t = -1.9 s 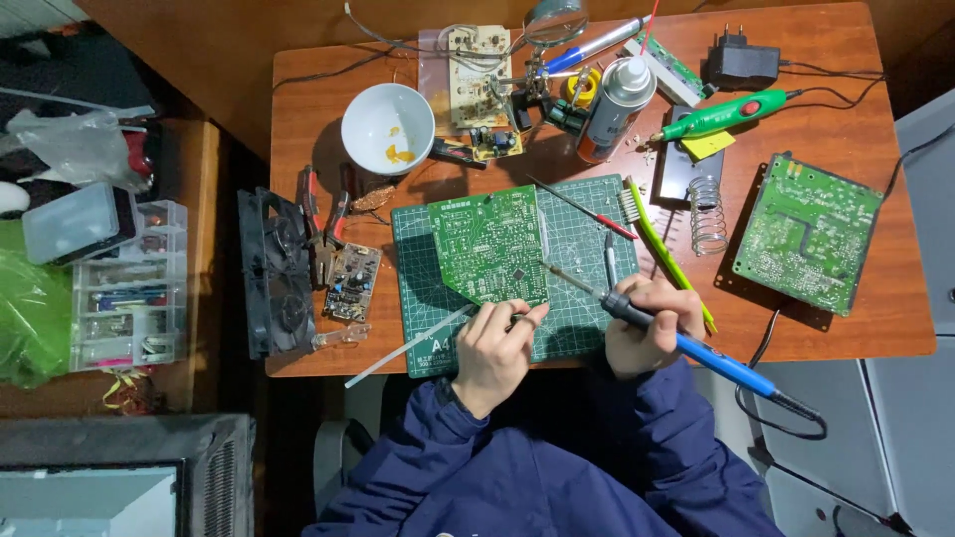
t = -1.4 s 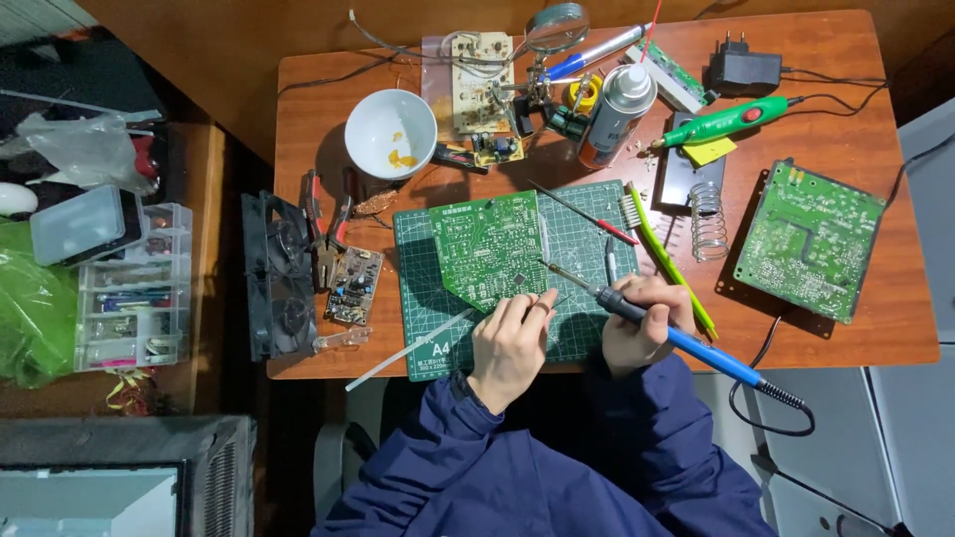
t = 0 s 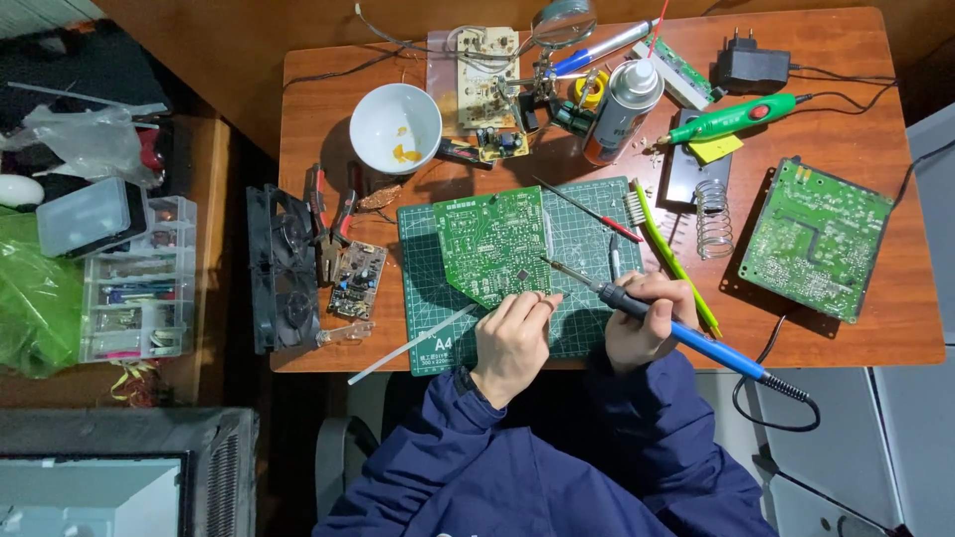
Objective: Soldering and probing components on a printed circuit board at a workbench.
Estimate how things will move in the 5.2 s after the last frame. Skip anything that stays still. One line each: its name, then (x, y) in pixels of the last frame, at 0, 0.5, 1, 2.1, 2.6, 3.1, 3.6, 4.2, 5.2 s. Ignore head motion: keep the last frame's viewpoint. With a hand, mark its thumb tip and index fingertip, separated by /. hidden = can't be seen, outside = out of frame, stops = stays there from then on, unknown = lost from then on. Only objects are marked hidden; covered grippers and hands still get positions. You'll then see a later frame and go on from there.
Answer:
blue soldering iron: (666, 324) (667, 324) (644, 320) (644, 328) stops
black tweezers: hidden hidden (470, 295) (470, 297) (470, 290) (444, 291) (430, 289) (451, 307) (484, 317)
left hand: (552, 304)/(553, 306) (483, 299)/(490, 293) (470, 292)/(476, 286) (476, 292)/(481, 288) (468, 290)/(472, 283) (463, 285)/(446, 302) (463, 280)/(440, 304) (469, 288)/(448, 315) (479, 308)/(484, 292)
right hand: (668, 302)/(635, 296) (664, 298)/(634, 295) (631, 292)/(605, 289) (633, 300)/(609, 299) (635, 301)/(612, 301) (640, 302)/(614, 302) (645, 300)/(617, 299) (651, 302)/(620, 302) (664, 309)/(615, 298)

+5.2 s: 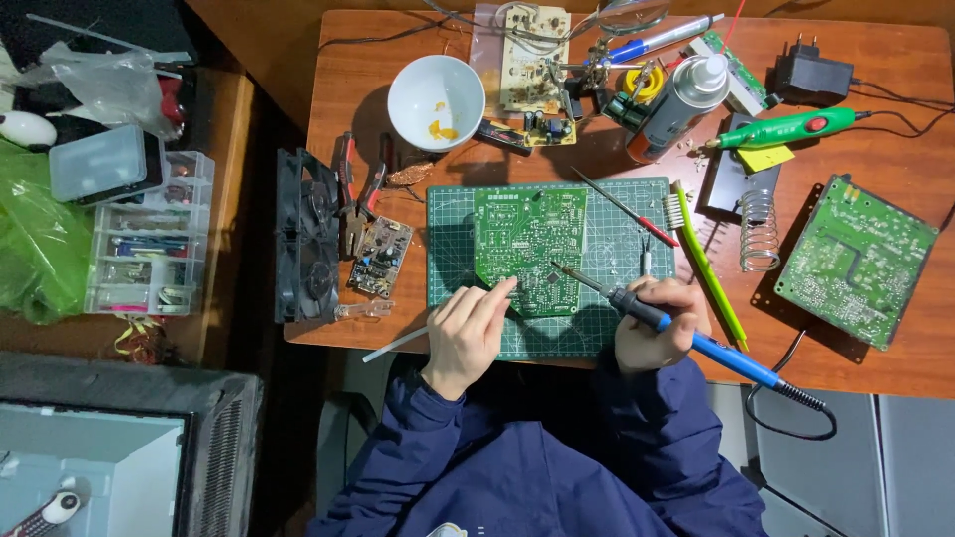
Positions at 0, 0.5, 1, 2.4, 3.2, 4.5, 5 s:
blue soldering iron: (683, 334) (682, 336) (681, 334) (667, 334) (661, 328) stops
black tweezers: (512, 309) (519, 302) (515, 298) (514, 285) (513, 288) (506, 286) (515, 287)
right hand: (699, 318)/(647, 302) (707, 328)/(645, 304) (707, 326)/(645, 302) (644, 297)/(640, 312) (628, 287)/(626, 307) (628, 291)/(626, 311) (626, 291)/(625, 315)

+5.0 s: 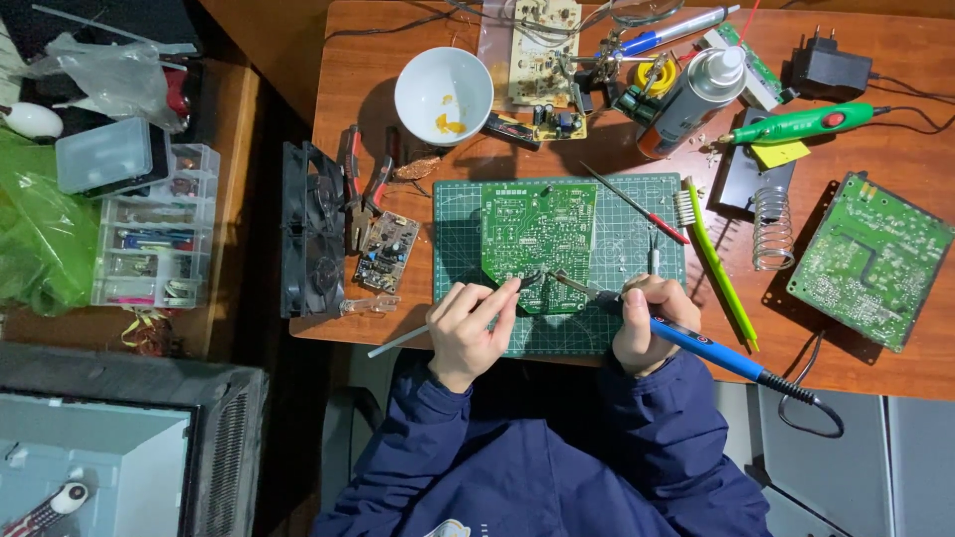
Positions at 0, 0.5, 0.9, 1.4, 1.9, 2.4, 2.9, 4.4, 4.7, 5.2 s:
black tweezers: (524, 283) (520, 293) (519, 293) (523, 285) (525, 281) (523, 283) (508, 285) (479, 287) (480, 286) (495, 302)
left hand: (514, 294)/(518, 284) (514, 294)/(518, 285) (511, 293)/(517, 286) (512, 291)/(518, 284) (511, 291)/(520, 284) (511, 292)/(515, 285) (506, 289)/(507, 277) (481, 291)/(482, 294) (482, 294)/(484, 302) (495, 314)/(490, 318)

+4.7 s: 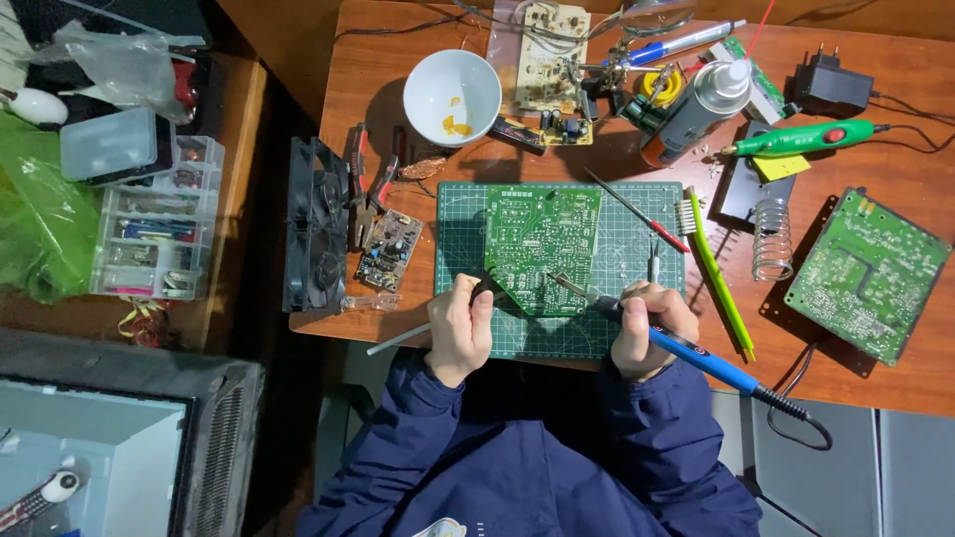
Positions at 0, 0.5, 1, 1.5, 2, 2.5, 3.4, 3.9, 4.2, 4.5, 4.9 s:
black tweezers: (480, 286) (495, 303) (489, 283) (474, 280) (463, 281) (457, 280) (460, 288) stops
translucent glue stick: (400, 337) (400, 337) (400, 337) (402, 317) stops
left hand: (483, 295)/(484, 303) (495, 315)/(490, 319) (511, 289)/(486, 308) (510, 275)/(482, 303) (510, 282)/(479, 298) (509, 288)/(472, 302) (509, 288)/(474, 311) (506, 289)/(471, 317) stops
right hand: (633, 298)/(628, 315) (645, 298)/(640, 313) (655, 300)/(645, 312) (673, 311)/(658, 319) (674, 311)/(657, 317) (672, 310)/(656, 317) (648, 300)/(639, 311) stops

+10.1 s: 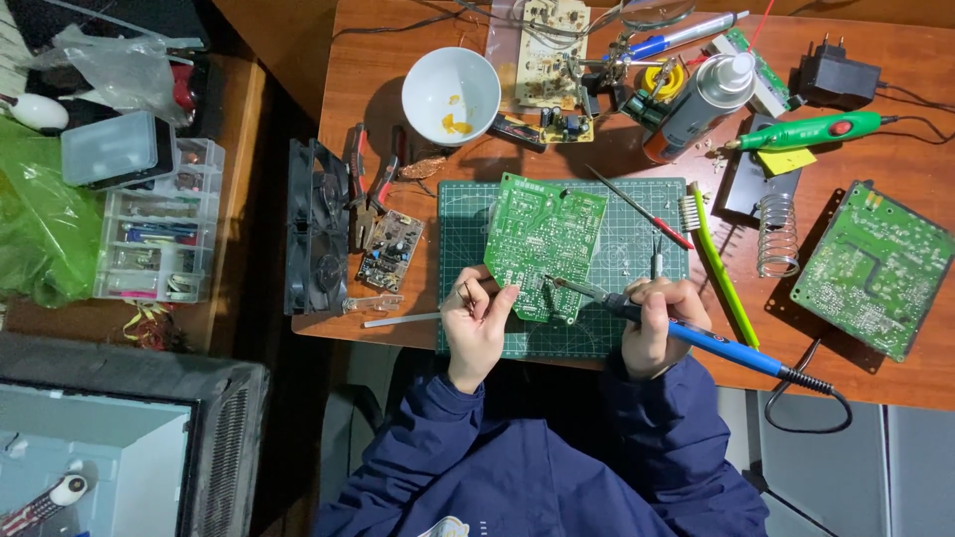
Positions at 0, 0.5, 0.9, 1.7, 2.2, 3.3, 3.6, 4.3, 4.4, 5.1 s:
black tweezers: (466, 294) (465, 292) (464, 293) (467, 292) (503, 300) (517, 288) (520, 284) (533, 281) stops
left hand: (508, 287)/(473, 323) (508, 288)/(472, 322) (507, 287)/(471, 323) (508, 286)/(475, 322) (528, 288)/(493, 320) (524, 290)/(523, 280) (525, 287)/(523, 277) (527, 289)/(527, 279) stops
right hand: (655, 293)/(645, 305) (660, 292)/(650, 305) (660, 291)/(649, 305) (666, 293)/(653, 305) (682, 297)/(668, 308) (684, 294)/(671, 307) (676, 291)/(664, 304) (662, 283)/(649, 301) stops

